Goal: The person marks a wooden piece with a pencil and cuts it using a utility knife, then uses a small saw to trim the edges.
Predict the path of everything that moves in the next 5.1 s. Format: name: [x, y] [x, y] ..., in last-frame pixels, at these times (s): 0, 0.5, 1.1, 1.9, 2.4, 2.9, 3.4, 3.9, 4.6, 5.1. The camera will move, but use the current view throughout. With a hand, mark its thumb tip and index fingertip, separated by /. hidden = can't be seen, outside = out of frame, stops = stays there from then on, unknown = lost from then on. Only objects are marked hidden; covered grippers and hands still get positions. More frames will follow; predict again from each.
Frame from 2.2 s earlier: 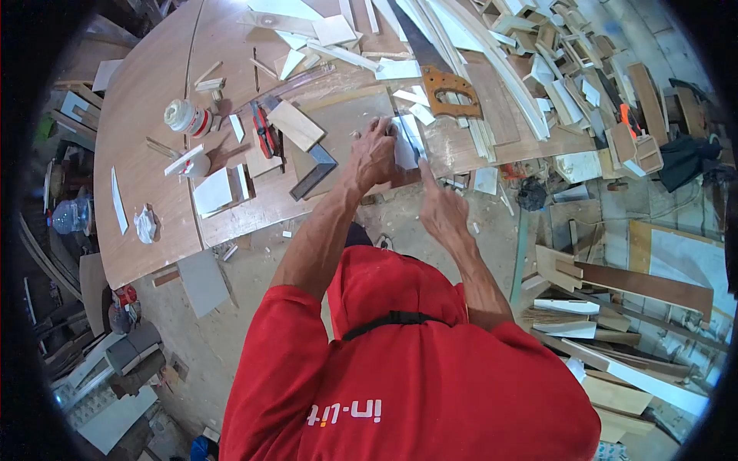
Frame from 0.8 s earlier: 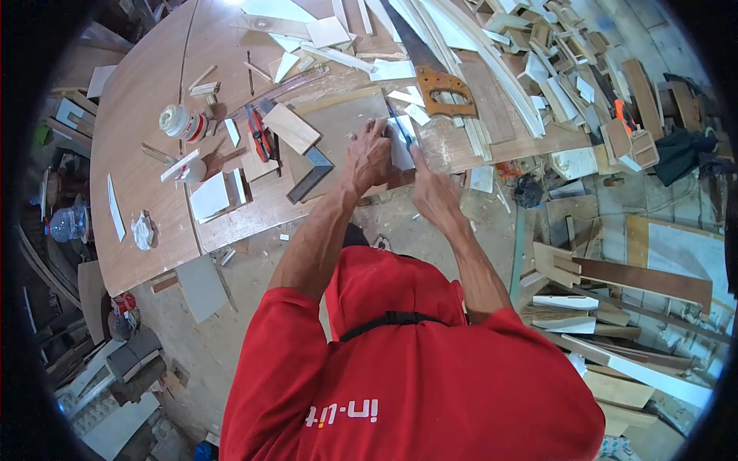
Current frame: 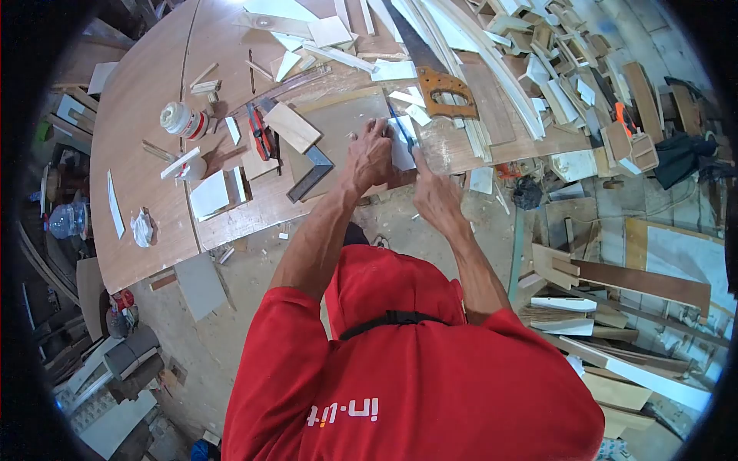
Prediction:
small blue-bladed saw: [406, 134] [412, 148] [406, 134] [406, 136] [407, 139] [412, 149] [415, 157] [415, 157] [410, 144] [408, 139]
right hand: [425, 194]/[424, 158] [429, 199]/[427, 165] [422, 187]/[421, 149] [425, 190]/[423, 151] [424, 189]/[422, 150] [431, 202]/[429, 165] [432, 211]/[429, 172] [432, 205]/[428, 166] [424, 190]/[424, 150] [424, 191]/[420, 149]

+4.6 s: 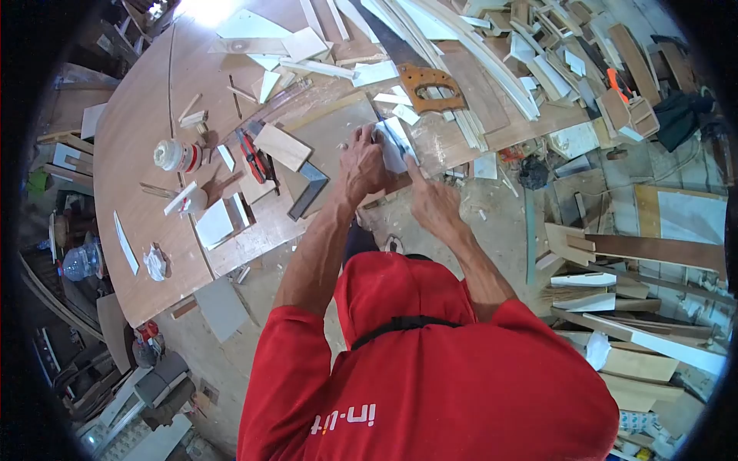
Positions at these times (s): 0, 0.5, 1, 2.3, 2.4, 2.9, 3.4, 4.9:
small blue-bladed saw: [399, 146] [397, 142] [399, 147] [402, 149] [409, 161] [409, 161] [407, 161] [403, 153]
right hand: [421, 191]/[414, 151] [421, 192]/[410, 150] [422, 195]/[414, 155] [423, 199]/[416, 158] [429, 213]/[424, 171] [429, 210]/[423, 168] [431, 211]/[424, 170] [425, 199]/[417, 161]

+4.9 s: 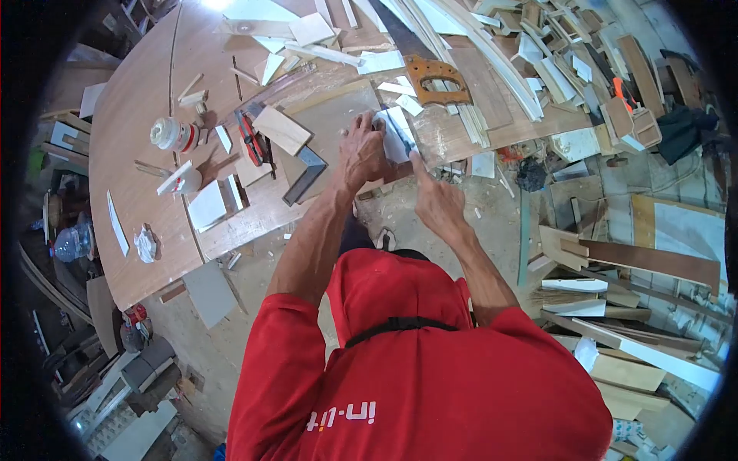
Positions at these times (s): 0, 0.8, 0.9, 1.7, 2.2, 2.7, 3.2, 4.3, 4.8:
small blue-bladed saw: [405, 143] [406, 145] [411, 156] [413, 162] [412, 160] [410, 156] [414, 153] [401, 136] [405, 144]
right hand: [424, 190]/[419, 152] [429, 199]/[423, 156] [433, 203]/[427, 161] [433, 206]/[426, 162] [432, 208]/[426, 166] [430, 207]/[425, 165] [435, 203]/[429, 161] [424, 188]/[418, 149] [428, 195]/[422, 156]

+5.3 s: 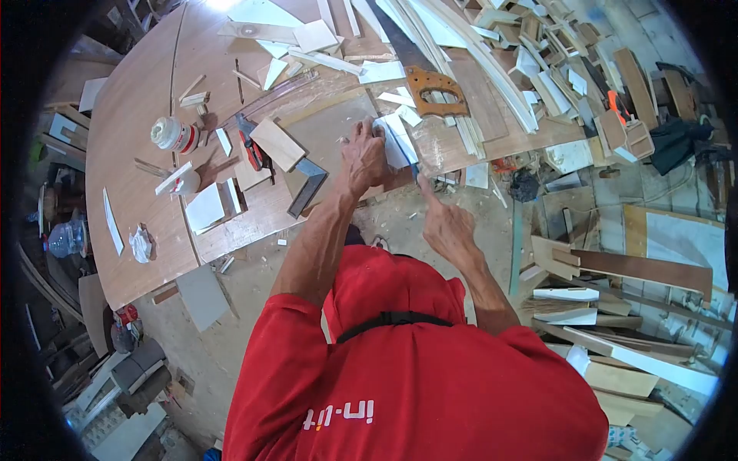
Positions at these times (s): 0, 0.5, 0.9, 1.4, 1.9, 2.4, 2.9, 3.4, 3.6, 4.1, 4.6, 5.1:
small blue-bladed saw: [413, 167] [410, 161] [409, 162] [412, 166] [412, 163] [409, 159] [408, 155] [409, 156] [408, 156] [408, 150] [413, 151] [405, 146]
left hand: [388, 171]/[377, 132] [387, 170]/[379, 132] [386, 170]/[378, 133] [383, 162]/[380, 130] [386, 168]/[381, 130] [385, 167]/[378, 130] [381, 164]/[380, 129] [393, 170]/[377, 121] [393, 172]/[371, 121] [392, 170]/[375, 124] [388, 163]/[373, 110] [386, 161]/[365, 113]
right hand: [433, 218]/[427, 177] [431, 209]/[424, 168] [431, 209]/[424, 169] [430, 209]/[424, 170] [434, 208]/[426, 169] [432, 206]/[427, 166] [432, 204]/[425, 163] [427, 204]/[422, 165] [426, 205]/[421, 167] [427, 199]/[423, 160] [429, 202]/[425, 161] [425, 198]/[419, 156]

